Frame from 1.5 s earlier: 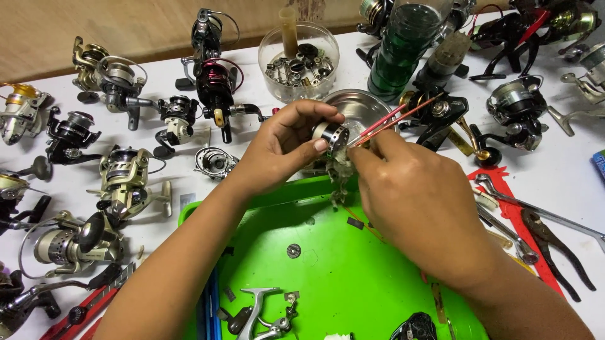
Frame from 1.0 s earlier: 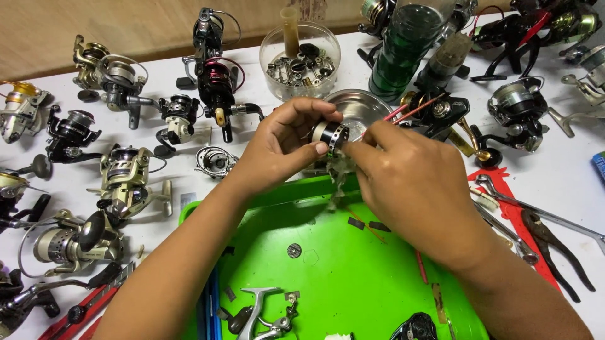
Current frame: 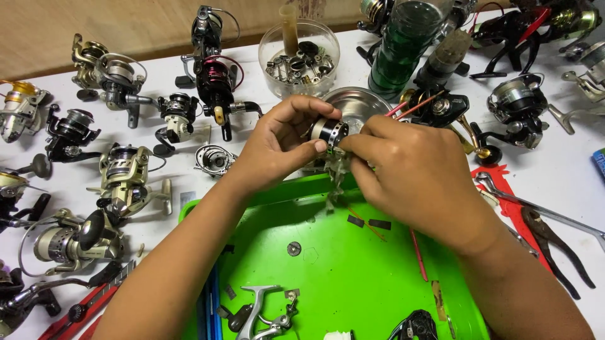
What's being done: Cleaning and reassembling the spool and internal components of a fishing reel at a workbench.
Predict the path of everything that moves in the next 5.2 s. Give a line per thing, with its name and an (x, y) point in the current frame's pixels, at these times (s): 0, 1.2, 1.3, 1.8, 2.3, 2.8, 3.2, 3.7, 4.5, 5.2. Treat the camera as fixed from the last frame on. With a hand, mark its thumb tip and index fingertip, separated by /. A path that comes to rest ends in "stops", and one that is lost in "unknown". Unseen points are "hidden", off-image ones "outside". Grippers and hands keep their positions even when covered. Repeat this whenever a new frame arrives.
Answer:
black and silver reel spool: (329, 134) (305, 126) (301, 125) (302, 126) (303, 124) (303, 123) (304, 115) (320, 110) stops
crumpled dirty tissue: (337, 172) (313, 190) (315, 188) (318, 196) (317, 195) (318, 212) (308, 214) stops
long yellow wooden skewer: hidden hidden hidden hidden hidden hidden hidden (497, 39) (396, 135) (423, 129)
left hand: (324, 144)/(327, 112) (290, 111)/(312, 90) (285, 107)/(311, 91) (286, 103)/(312, 96) (282, 92)/(309, 102) (281, 91)/(309, 104) (286, 91)/(312, 96) (326, 125)/(328, 87) (331, 134)/(319, 89) (333, 133)/(313, 86)
right hand: (356, 155)/(345, 147) (339, 183)/(329, 177) (339, 193)/(331, 187) (350, 194)/(349, 187) (355, 189)/(337, 180) (350, 192)/(332, 185) (375, 127)/(355, 94) (444, 66)/(442, 59) (358, 124)/(356, 125) (373, 116)/(393, 115)

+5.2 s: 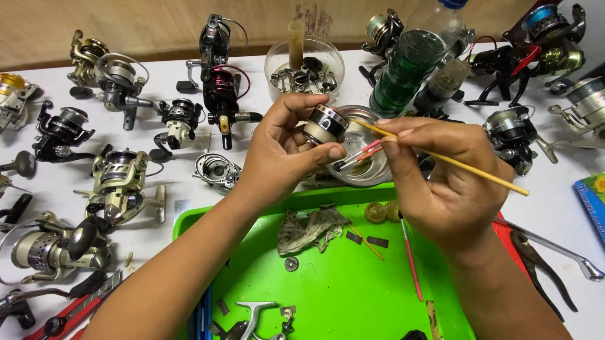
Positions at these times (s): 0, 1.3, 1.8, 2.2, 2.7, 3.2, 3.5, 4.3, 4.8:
black and silver reel spool: (325, 126) (326, 132) (328, 136) (327, 134) (330, 137) (331, 142) (323, 132) (329, 141) (331, 144)
long yellow wooden skewer: (437, 156) (421, 160) (405, 166) (429, 169) (413, 167) (421, 153) (444, 175) (420, 164) (412, 167)
left hand: (342, 151)/(324, 103) (346, 162)/(330, 107) (347, 165)/(336, 110) (345, 164)/(333, 108) (350, 166)/(341, 110) (349, 171)/(345, 115) (342, 159)/(333, 104) (348, 166)/(342, 114) (350, 168)/(345, 117)
right hand: (386, 139)/(408, 140) (372, 143)/(389, 147) (366, 147)/(377, 151) (378, 148)/(396, 153) (367, 147)/(378, 150) (373, 148)/(389, 143) (387, 146)/(411, 154) (370, 144)/(383, 147) (365, 149)/(375, 148)

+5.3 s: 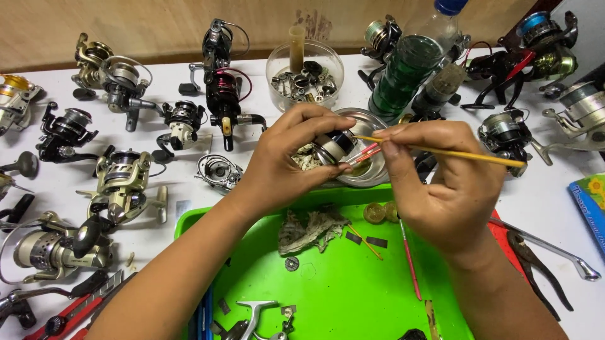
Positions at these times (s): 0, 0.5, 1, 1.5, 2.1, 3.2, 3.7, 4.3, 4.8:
black and silver reel spool: (335, 147) (324, 132) (327, 139) (330, 139) (326, 142) (303, 116) hidden hidden (239, 266)
crumpled dirty tissue: (311, 230) (311, 230) (311, 230) (311, 230) (311, 230) (297, 234) (259, 239) (384, 247) (391, 313)
long yellow wooden skewer: (438, 150) (458, 147) (411, 147) (404, 159) (424, 147) (296, 225) (251, 220) (358, 251) (430, 272)
left hand: (349, 170)/(349, 121) (325, 148)/(334, 111) (326, 148)/(343, 120) (324, 143)/(344, 124) (314, 131)/(340, 132) (316, 129)/(305, 106) (296, 113)/(279, 114) (279, 138)/(231, 144) (247, 286)/(259, 249)
right hand: (389, 138)/(399, 137) (409, 134)/(420, 128) (372, 140)/(376, 131) (364, 149)/(369, 145) (379, 139)/(385, 131) (321, 237)/(327, 224) (275, 223)/(263, 219) (413, 244)/(393, 212) (439, 305)/(415, 259)

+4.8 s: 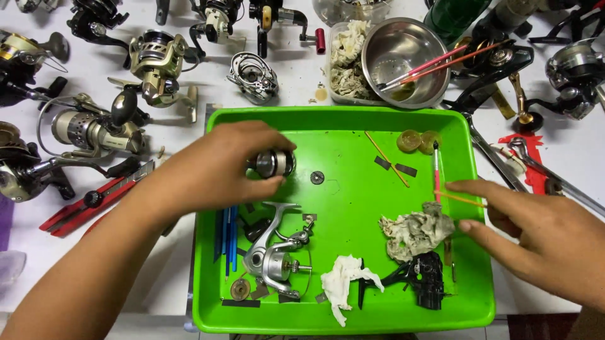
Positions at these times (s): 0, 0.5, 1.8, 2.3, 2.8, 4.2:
black and silver reel spool: (273, 163) (249, 191) (228, 281) (235, 264) stops
long yellow wooden skewer: (463, 199) (436, 198) (408, 176) (426, 98) (401, 133) (380, 190)
left hand: (280, 181)/(294, 150) (256, 215)/(237, 198) (243, 301)/(250, 262) (323, 186)/(333, 171) (328, 182)/(328, 181) (349, 140)/(356, 126)
right hand: (466, 230)/(449, 186) (444, 227)/(428, 194) (416, 206)/(402, 179) (406, 134)/(408, 113) (417, 157)/(417, 155) (359, 160)/(362, 158)

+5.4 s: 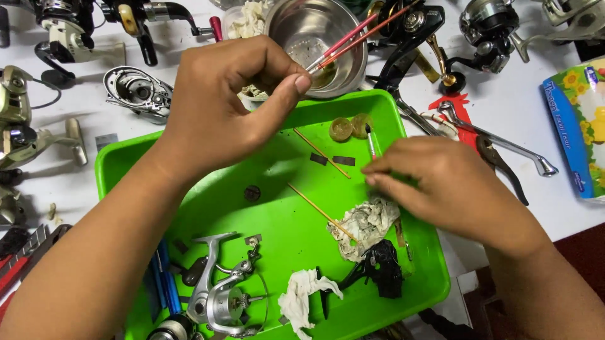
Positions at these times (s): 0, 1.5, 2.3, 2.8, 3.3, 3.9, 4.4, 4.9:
crumpled dirty tissue: (364, 228) (330, 167) (301, 118) (266, 156) (415, 225) (252, 126) (270, 109) (268, 106)
thin wire retaining clip: hidden hidden (288, 68) hidden hidden (264, 64) (273, 67) (270, 56)
left hand: (306, 77)/(294, 90) (283, 64)/(270, 80) (287, 73)/(280, 87) (211, 31)/(211, 58) (226, 32)/(222, 56) (255, 55)/(245, 78) (272, 72)/(260, 86) (256, 44)/(258, 70)
right hand: (368, 184)/(364, 175) (324, 129)/(321, 117) (307, 66)/(305, 40) (322, 125)/(328, 81) (564, 182)/(546, 174) (286, 103)/(280, 61) (280, 51)/(271, 45) (287, 61)/(283, 51)

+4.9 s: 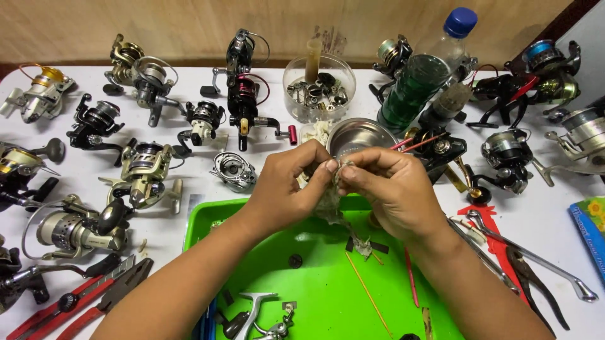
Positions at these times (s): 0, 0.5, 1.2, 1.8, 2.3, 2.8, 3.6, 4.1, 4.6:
left hand: (332, 160)/(330, 174) (331, 163)/(329, 180) (332, 162)/(329, 179) (331, 170)/(328, 184) (336, 169)/(339, 187) (339, 165)/(339, 180) (331, 167)/(326, 183) (334, 173)/(335, 182) (329, 161)/(330, 179)
right hand: (347, 169)/(344, 161) (347, 165)/(343, 164) (337, 174)/(339, 169) (338, 173)/(341, 174) (345, 172)/(345, 175) (354, 162)/(351, 169) (344, 171)/(345, 153) stops

